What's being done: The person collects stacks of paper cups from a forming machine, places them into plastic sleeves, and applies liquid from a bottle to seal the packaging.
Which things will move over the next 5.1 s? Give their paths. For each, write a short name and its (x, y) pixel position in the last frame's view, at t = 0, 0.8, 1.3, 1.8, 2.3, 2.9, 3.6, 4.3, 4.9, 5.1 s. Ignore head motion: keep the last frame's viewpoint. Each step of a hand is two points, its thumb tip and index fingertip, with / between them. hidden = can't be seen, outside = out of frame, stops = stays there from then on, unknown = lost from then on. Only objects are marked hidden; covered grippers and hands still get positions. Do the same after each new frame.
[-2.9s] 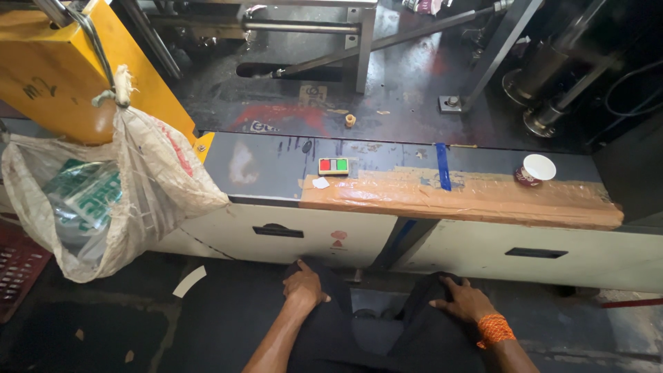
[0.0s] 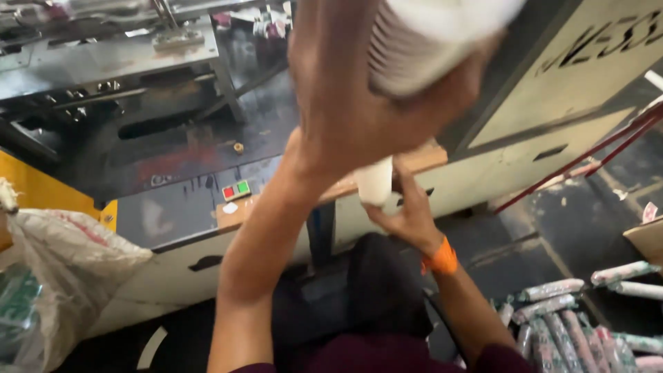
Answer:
long stack of purple and white paper cups: (399, 88) (326, 126) (358, 151) (363, 146) (377, 143) (384, 141) (390, 161) (380, 144) stops
short stack of purple and white paper cups: hidden hidden hidden hidden hidden (173, 174) (156, 196) stops
clear plastic sleeve with green print: hidden hidden hidden hidden hidden hidden hidden outside (3, 309) (84, 306)
left hand: (483, 81)/outside (274, 156)/(250, 130) (312, 180)/(304, 152) (321, 176)/(318, 145) (328, 171)/(319, 147) (191, 171)/(160, 164) (17, 279)/(13, 273) outside (23, 300)/(7, 293) outside
right hand: (368, 199)/(389, 155) (395, 139)/(399, 112) (403, 153)/(388, 126) (396, 157)/(386, 128) (336, 171)/(323, 145) (340, 169)/(325, 147) (408, 167)/(412, 149) (122, 290)/(114, 280) (16, 320)/(30, 308) (68, 270)/(83, 264)

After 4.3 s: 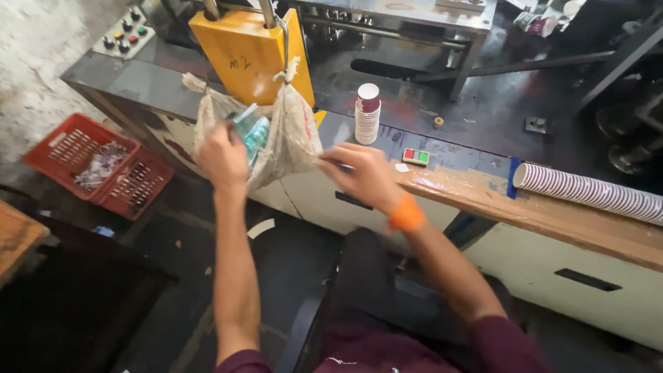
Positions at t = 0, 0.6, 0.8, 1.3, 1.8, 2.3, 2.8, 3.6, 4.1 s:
long stack of purple and white paper cups: (596, 194) (596, 194) (596, 194) (596, 194) (596, 194) (596, 194) (596, 194) (596, 194) (560, 193)
clear plastic sleeve with green print: (247, 124) (250, 128) (286, 158) (390, 218) (456, 239) (477, 283) (487, 292) (474, 254) (493, 218)
left hand: (233, 131)/(232, 123) (255, 131)/(252, 120) (232, 123)/(229, 117) (389, 175)/(399, 164) (469, 221)/(466, 206) (471, 237)/(474, 254) (501, 250)/(491, 269) (494, 215)/(502, 211) (505, 175)/(534, 162)
right hand: (321, 164)/(320, 154) (258, 139)/(266, 137) (313, 126)/(321, 129) (416, 247)/(422, 240) (479, 220)/(483, 208) (510, 248)/(501, 259) (511, 259)/(502, 272) (577, 220)/(591, 203) (576, 248)/(606, 210)

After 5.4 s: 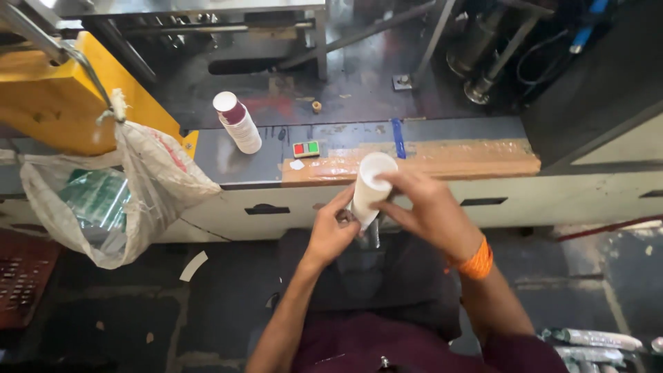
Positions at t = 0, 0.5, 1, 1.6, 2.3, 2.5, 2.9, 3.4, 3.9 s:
long stack of purple and white paper cups: (371, 190) (378, 232) (392, 248) (411, 276) (387, 222) (383, 219) (415, 225) (398, 287) hidden
clear plastic sleeve with green print: (368, 220) (380, 225) (398, 239) (403, 266) (380, 219) (378, 219) (406, 218) (398, 276) hidden
left hand: (357, 224)/(357, 182) (380, 231)/(390, 197) (402, 257)/(406, 242) (385, 225)/(389, 214) (363, 217)/(367, 217) (372, 217)/(372, 213) (398, 217)/(405, 199) (410, 208)/(407, 203) (267, 130)/(193, 123)
right hand: (379, 205)/(382, 168) (373, 243)/(371, 232) (413, 228)/(432, 211) (391, 188)/(387, 184) (374, 228)/(369, 220) (384, 222)/(385, 215) (410, 203)/(411, 191) (411, 232)/(415, 224) (522, 222)/(529, 207)

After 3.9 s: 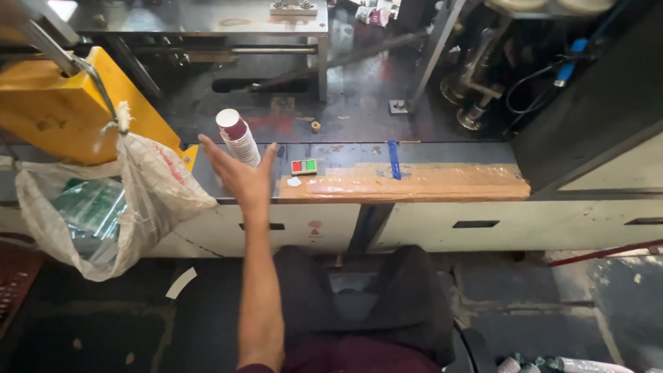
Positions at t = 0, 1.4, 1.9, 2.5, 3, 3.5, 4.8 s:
short stack of purple and white paper cups: (238, 139) (491, 163) (495, 156) stops
left hand: (272, 146)/(203, 136) (364, 245)/(371, 222) (310, 273)/(291, 241) (324, 286)/(291, 247) stops
right hand: (514, 244)/(521, 231) (438, 181)/(461, 160) (422, 231)/(445, 205) (425, 229)/(462, 205) (423, 235)/(458, 208) (425, 234)/(461, 207) (433, 230)/(462, 207)

